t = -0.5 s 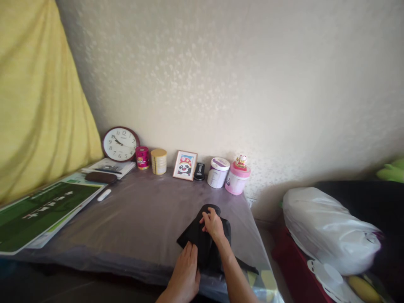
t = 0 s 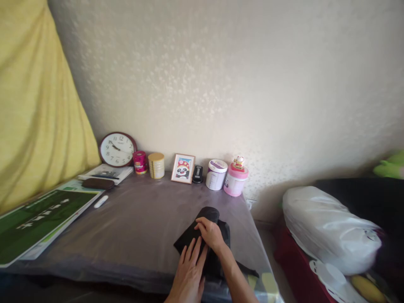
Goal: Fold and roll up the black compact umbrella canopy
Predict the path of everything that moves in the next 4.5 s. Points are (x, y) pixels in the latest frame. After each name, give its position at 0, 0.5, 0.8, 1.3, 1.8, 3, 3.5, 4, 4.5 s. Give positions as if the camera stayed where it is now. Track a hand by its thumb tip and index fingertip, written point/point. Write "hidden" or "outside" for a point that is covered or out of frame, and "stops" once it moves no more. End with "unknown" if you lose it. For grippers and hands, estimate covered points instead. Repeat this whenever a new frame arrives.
black compact umbrella: (205, 241) (203, 238) (202, 239) (204, 236) (206, 238) (214, 244) (211, 245) (216, 246) (215, 247)
left hand: (196, 278)/(208, 246) (190, 282)/(201, 242) (189, 275)/(200, 241) (188, 269)/(199, 240) (187, 276)/(195, 236) (193, 263)/(198, 248) (198, 271)/(201, 243) (197, 271)/(197, 239) (197, 274)/(198, 241)
right hand: (200, 223)/(194, 221) (203, 231)/(197, 227) (206, 214)/(200, 213) (209, 222)/(205, 216) (223, 230)/(218, 227) unknown

